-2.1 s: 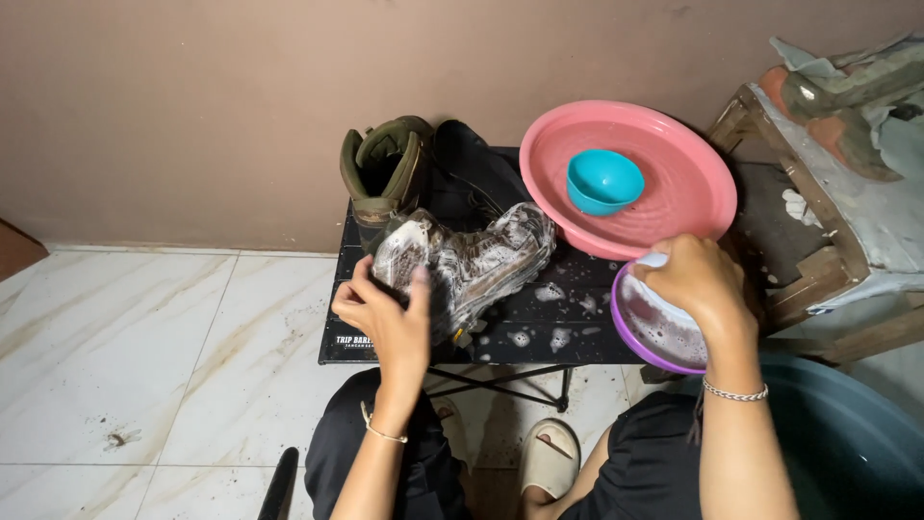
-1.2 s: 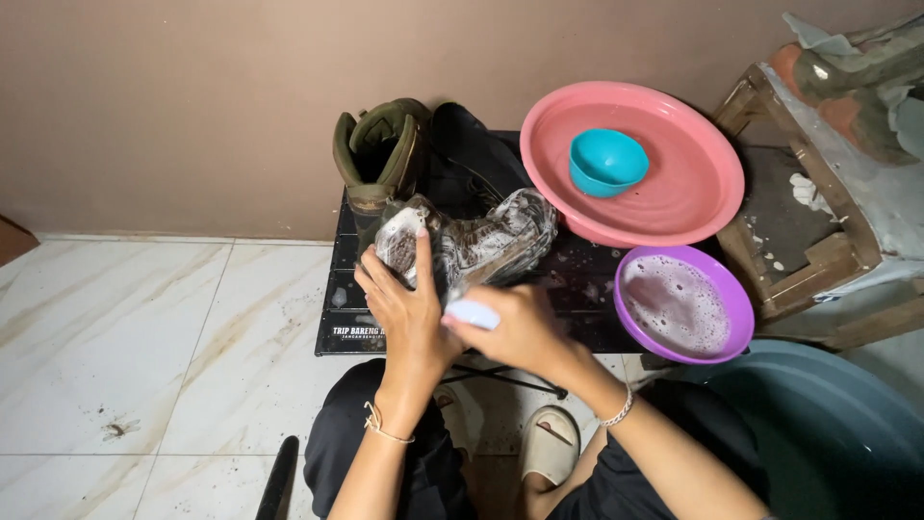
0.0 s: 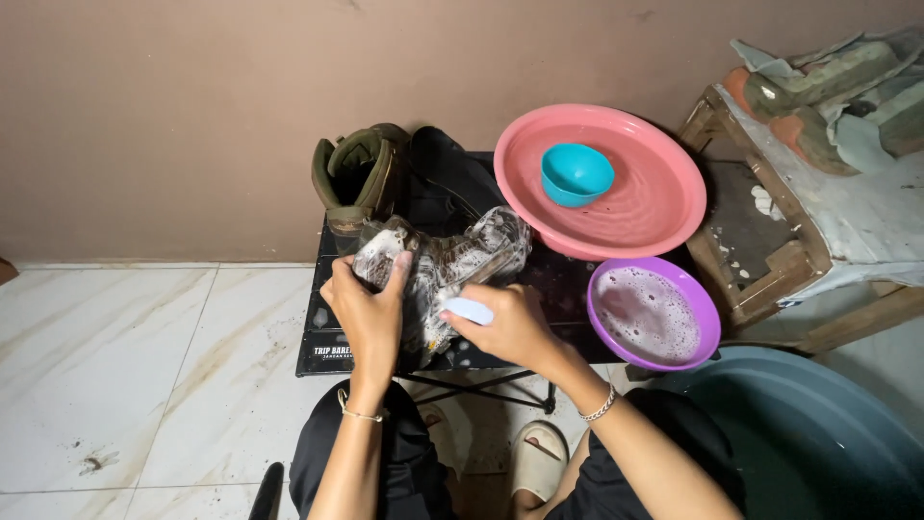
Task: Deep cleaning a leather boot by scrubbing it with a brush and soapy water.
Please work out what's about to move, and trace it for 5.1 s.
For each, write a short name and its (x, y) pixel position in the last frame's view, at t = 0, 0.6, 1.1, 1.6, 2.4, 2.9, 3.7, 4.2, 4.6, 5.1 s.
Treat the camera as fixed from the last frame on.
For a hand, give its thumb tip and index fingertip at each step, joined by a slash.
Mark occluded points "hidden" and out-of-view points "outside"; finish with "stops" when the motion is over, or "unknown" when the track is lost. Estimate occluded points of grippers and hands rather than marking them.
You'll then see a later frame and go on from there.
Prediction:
soapy brown leather boot: (445, 272) (436, 284) (435, 294) (441, 293) (437, 287) (438, 293) (437, 289) (441, 287) (413, 295) (428, 292)
pale blue scrub brush: (468, 311) (538, 247) (484, 294) (543, 249) (626, 279) (542, 271) (492, 313) (511, 318) (544, 274) (627, 284)
left hand: (408, 260)/(363, 264) (386, 276)/(374, 297) (387, 283)/(364, 313) (384, 287)/(363, 313) (393, 293)/(348, 291) (400, 265)/(351, 236) (408, 253)/(348, 228) (414, 250)/(346, 221) (497, 308)/(459, 242) (508, 337)/(513, 281)
right hand: (446, 313)/(458, 313) (526, 238)/(536, 249) (468, 297)/(481, 295) (531, 254)/(543, 249) (612, 289)/(625, 274) (525, 275)/(540, 270) (474, 321)/(485, 311) (505, 334)/(505, 324) (530, 275)/(550, 281) (617, 295)/(629, 281)

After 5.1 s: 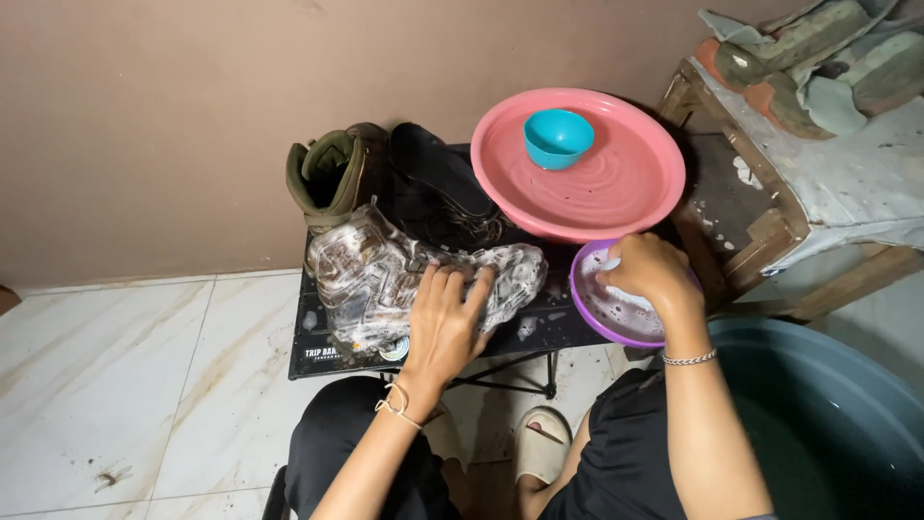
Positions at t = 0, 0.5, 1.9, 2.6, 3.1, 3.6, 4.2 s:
soapy brown leather boot: (409, 286) (430, 278) (404, 266) (390, 267) (379, 287) (400, 268) (418, 258)
pale blue scrub brush: (608, 263) (594, 249) (424, 312) (430, 306) (455, 259) (455, 258) (396, 300)
left hand: (492, 325)/(490, 269) (506, 329)/(514, 275) (351, 292)/(341, 275) (325, 290)/(324, 266) (268, 336)/(286, 307) (324, 305)/(335, 282) (344, 306)/(347, 299)
right hand: (598, 275)/(610, 261) (566, 258)/(598, 258) (403, 320)/(432, 322) (406, 311)/(428, 328) (437, 269)/(450, 267) (442, 262)/(460, 261) (374, 309)/(387, 306)

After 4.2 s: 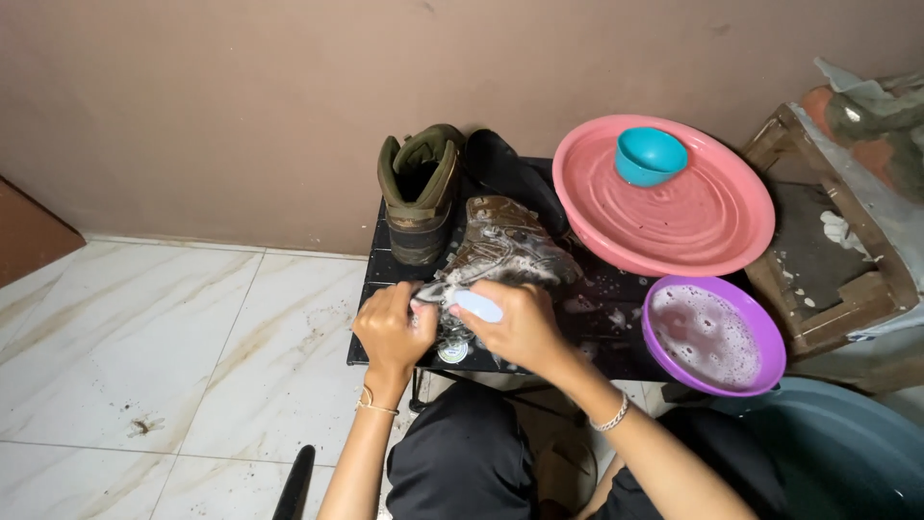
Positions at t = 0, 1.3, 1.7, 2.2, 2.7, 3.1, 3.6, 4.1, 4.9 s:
soapy brown leather boot: (494, 266) (502, 263) (509, 262) (506, 272) (501, 284) (496, 274) (492, 274) (499, 266) (501, 265)
pale blue scrub brush: (475, 305) (680, 316) (471, 333) (477, 310) (517, 284) (569, 251) (554, 253) (469, 300) (473, 310)
left hand: (416, 302)/(420, 296) (408, 339)/(445, 299) (436, 335)/(435, 307) (430, 352)/(440, 328) (436, 363)/(443, 343) (427, 350)/(434, 335) (431, 357)/(429, 333) (430, 353)/(424, 333) (432, 339)/(420, 322)
right hand: (453, 310)/(465, 309) (666, 330)/(679, 309) (452, 339)/(463, 330) (464, 317)/(478, 313) (502, 283)/(524, 288) (559, 247)/(573, 257) (535, 249)/(549, 254) (452, 300)/(466, 301) (455, 316)/(470, 313)

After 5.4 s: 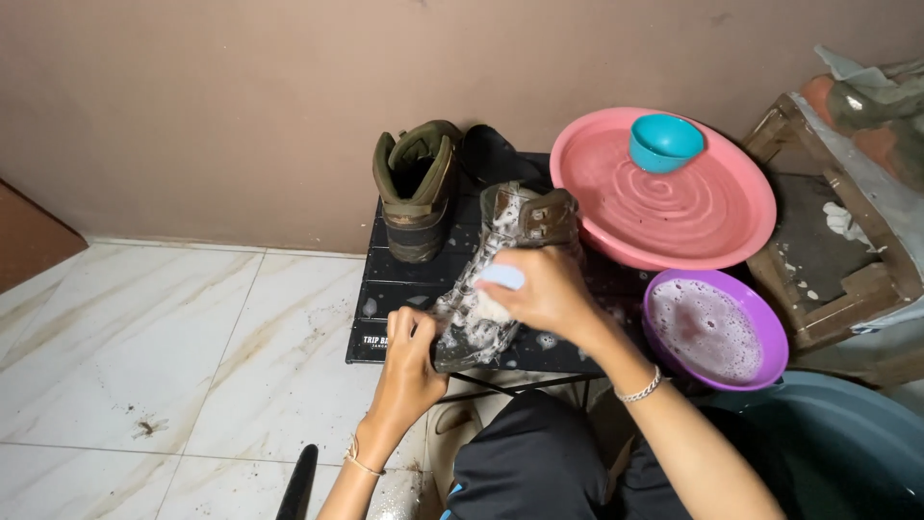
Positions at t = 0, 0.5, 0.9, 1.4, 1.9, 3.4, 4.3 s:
soapy brown leather boot: (498, 272) (497, 273) (497, 272) (506, 258) (531, 273) (501, 281) (513, 289)
pale blue scrub brush: (498, 282) (543, 255) (555, 253) (498, 276) (461, 308) (527, 286) (532, 253)
left hand: (433, 356)/(436, 348) (422, 359)/(439, 334) (433, 347)/(430, 331) (436, 347)/(435, 330) (431, 373)/(448, 348) (421, 381)/(449, 347) (503, 390)/(486, 362)
right hand: (485, 284)/(496, 284) (525, 253)/(552, 262) (538, 247)/(551, 254) (472, 280)/(485, 279) (443, 312)/(475, 318) (508, 286)/(515, 279) (525, 253)/(542, 254)

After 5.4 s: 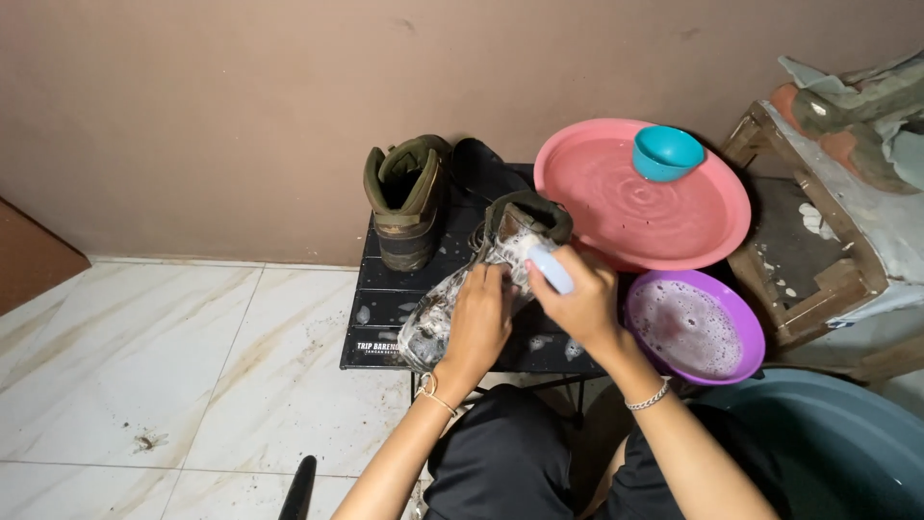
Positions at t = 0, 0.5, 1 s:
pale blue scrub brush: (547, 269) (564, 256) (560, 263)
left hand: (514, 292)/(507, 277) (517, 290)/(510, 269) (509, 274)/(509, 265)
right hand: (525, 258)/(543, 263) (550, 243)/(560, 257) (550, 246)/(561, 265)

